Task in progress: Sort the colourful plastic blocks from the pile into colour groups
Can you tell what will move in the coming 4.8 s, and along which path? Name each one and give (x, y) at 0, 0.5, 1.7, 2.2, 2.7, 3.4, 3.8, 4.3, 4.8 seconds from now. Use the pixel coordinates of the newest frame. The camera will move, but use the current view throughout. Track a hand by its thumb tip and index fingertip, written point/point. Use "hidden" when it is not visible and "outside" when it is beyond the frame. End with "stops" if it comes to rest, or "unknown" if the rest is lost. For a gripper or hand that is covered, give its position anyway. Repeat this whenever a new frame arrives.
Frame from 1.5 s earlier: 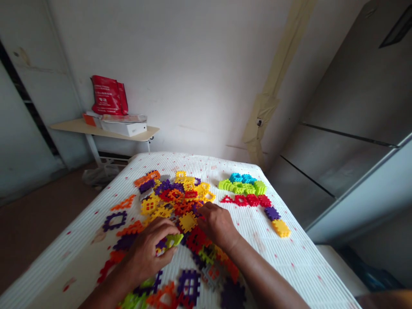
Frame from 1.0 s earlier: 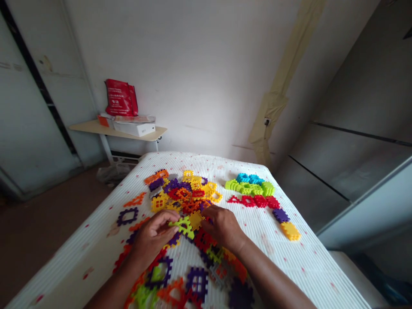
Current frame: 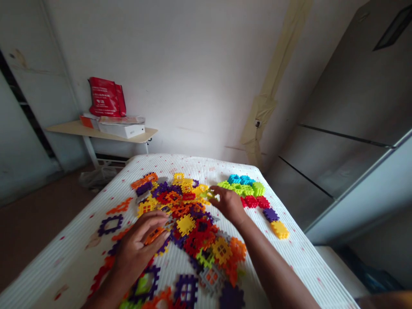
lime green triangle block: (207, 194) (225, 184) (220, 186) (220, 187) (221, 186) hidden hidden hidden hidden
lime green window block: (205, 257) (205, 257) (205, 257) (205, 257) (205, 257) (198, 245) (193, 238) (179, 231) (175, 227)
left hand: (166, 232)/(166, 223) (165, 232)/(165, 224) (166, 231)/(166, 227) (166, 231)/(166, 228) (166, 230)/(167, 227) (170, 236)/(174, 235) (176, 242)/(181, 240) (170, 231)/(170, 235) (169, 225)/(166, 233)
right hand: (211, 201)/(209, 190) (229, 185)/(228, 180) (226, 191)/(219, 184) (225, 188)/(220, 184) (227, 186)/(220, 179) (202, 263)/(202, 266) (198, 249)/(198, 250) (180, 248)/(180, 247) (173, 244)/(180, 229)

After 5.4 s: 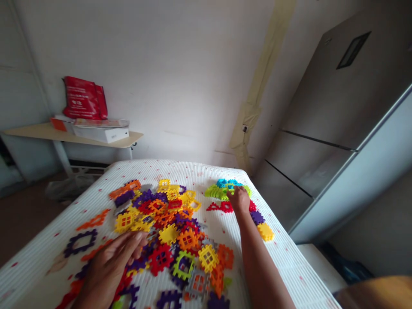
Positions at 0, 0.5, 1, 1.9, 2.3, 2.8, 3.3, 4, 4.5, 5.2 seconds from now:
lime green square frame block: (184, 264) (184, 264) (184, 264) (176, 247) (163, 238) (165, 241) (159, 238) (162, 236) (231, 193) (232, 191)
left hand: (142, 233)/(143, 242) (143, 232)/(143, 239) (146, 237)/(148, 240) (168, 260)/(173, 261) (160, 247)/(164, 238) (162, 248)/(165, 237) (158, 246)/(154, 226) (158, 247)/(158, 225) stops
right hand: (230, 191)/(233, 189) (226, 194)/(230, 193) (225, 194)/(228, 193) (221, 188)/(219, 187) (193, 216)/(188, 210) (179, 244)/(172, 233) (166, 241)/(167, 227) (157, 249)/(160, 234) (230, 191)/(235, 188) (229, 193)/(232, 187)

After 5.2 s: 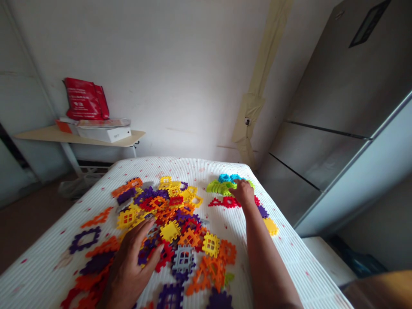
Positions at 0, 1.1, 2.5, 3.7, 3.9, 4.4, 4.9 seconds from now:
left hand: (159, 242)/(153, 220) (159, 243)/(155, 221) outside outside outside/(81, 307) outside/(98, 296) outside/(98, 304)
right hand: (231, 188)/(234, 182) (227, 190)/(230, 183) (214, 201)/(209, 192) outside outside outside/(103, 304) outside/(123, 286)

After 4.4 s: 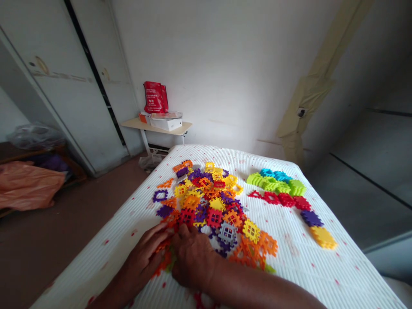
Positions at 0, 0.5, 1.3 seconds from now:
lime green round-hole block: (171, 260) (172, 256) (175, 252)
right hand: (172, 264)/(174, 239) (190, 250)/(185, 233) (176, 258)/(182, 233)

